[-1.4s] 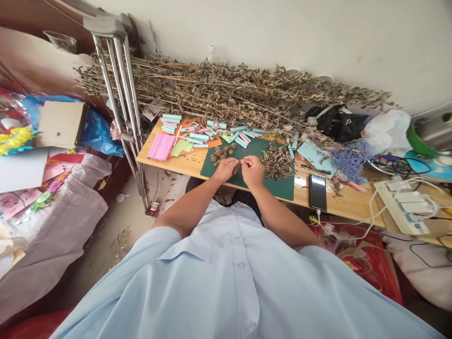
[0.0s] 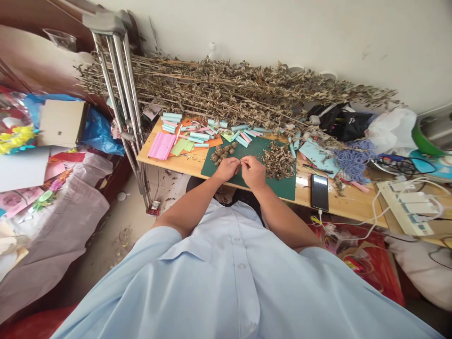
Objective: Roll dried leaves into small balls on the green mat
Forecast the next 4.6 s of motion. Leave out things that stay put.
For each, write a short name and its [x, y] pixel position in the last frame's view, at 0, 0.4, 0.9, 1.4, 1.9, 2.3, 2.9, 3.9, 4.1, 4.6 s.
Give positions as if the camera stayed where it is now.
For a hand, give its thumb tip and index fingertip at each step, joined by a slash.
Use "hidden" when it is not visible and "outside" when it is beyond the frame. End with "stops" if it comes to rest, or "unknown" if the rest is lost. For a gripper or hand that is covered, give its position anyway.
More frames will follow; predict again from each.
left hand: [240, 162]/[239, 168] [239, 163]/[238, 169] [240, 163]/[241, 168] [244, 159]/[241, 167] [239, 153]/[242, 160] stops
right hand: [243, 163]/[241, 161] [243, 163]/[241, 162] [246, 160]/[250, 159] [246, 164]/[248, 160] [241, 164]/[241, 160] [239, 168]/[236, 163] [238, 164]/[241, 161] [236, 167]/[233, 165] [237, 168]/[232, 166] [239, 161]/[243, 159]

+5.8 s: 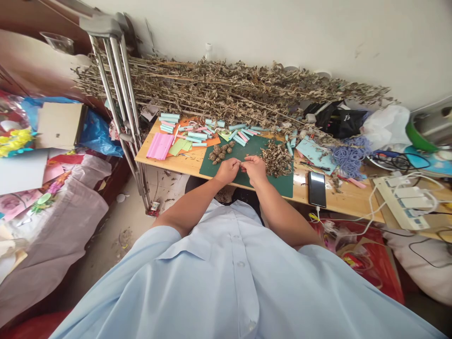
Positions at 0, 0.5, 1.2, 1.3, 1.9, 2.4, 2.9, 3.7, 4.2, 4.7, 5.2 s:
right hand: [241, 163]/[246, 159] [241, 164]/[246, 160] [240, 162]/[237, 161] [240, 163]/[237, 161] [242, 163]/[239, 158] [242, 159]/[246, 157] [242, 163]/[240, 161] [241, 161]/[245, 159] [242, 163]/[241, 162] [242, 163]/[240, 161] [242, 162]/[247, 159]

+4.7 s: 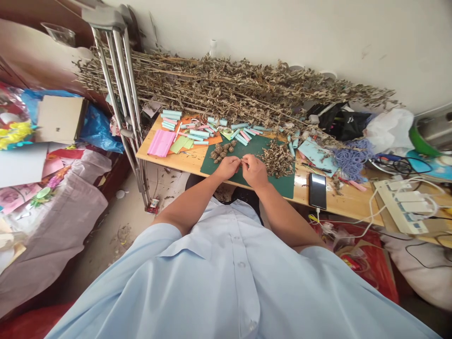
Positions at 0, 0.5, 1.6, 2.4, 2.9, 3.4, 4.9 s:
left hand: [240, 161]/[238, 169] [238, 162]/[240, 168] [240, 159]/[240, 165] [234, 150]/[241, 157] [238, 151]/[243, 156] [240, 154]/[242, 155] [241, 155]/[242, 156]
right hand: [244, 162]/[242, 160] [243, 161]/[249, 158] [245, 160]/[247, 155] [244, 163]/[241, 162] [236, 165]/[233, 163] [248, 162]/[245, 160] [309, 183]/[325, 182]

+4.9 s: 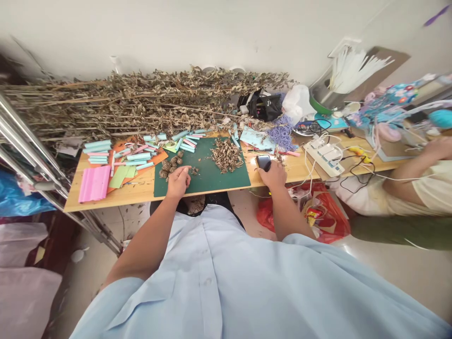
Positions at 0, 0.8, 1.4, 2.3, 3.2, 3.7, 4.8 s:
left hand: [188, 168]/[192, 168] [188, 168]/[192, 168] [187, 168]/[191, 167] [181, 168]/[192, 167] [183, 167]/[189, 166] [179, 167]/[187, 168] [188, 174]/[189, 178]
right hand: [259, 168]/[270, 162] [259, 169]/[271, 162] [259, 168]/[271, 162] [185, 181]/[184, 174] [184, 179]/[186, 176] [186, 174]/[191, 170] [190, 171]/[195, 168]

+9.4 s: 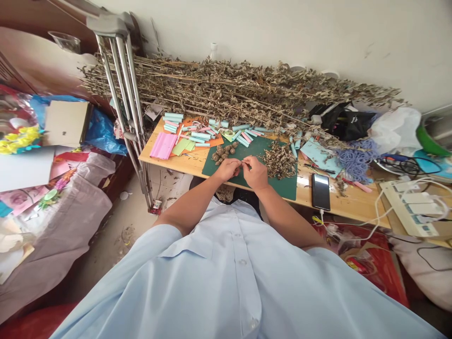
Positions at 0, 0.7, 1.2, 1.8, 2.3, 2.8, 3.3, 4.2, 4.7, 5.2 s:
left hand: [241, 163]/[241, 169] [239, 165]/[239, 171] [239, 165]/[240, 170] [240, 164]/[242, 169] [240, 158]/[240, 165] [236, 153]/[242, 159] [238, 153]/[243, 157] [243, 158]/[239, 168] [240, 162]/[237, 169] [240, 162]/[239, 168]

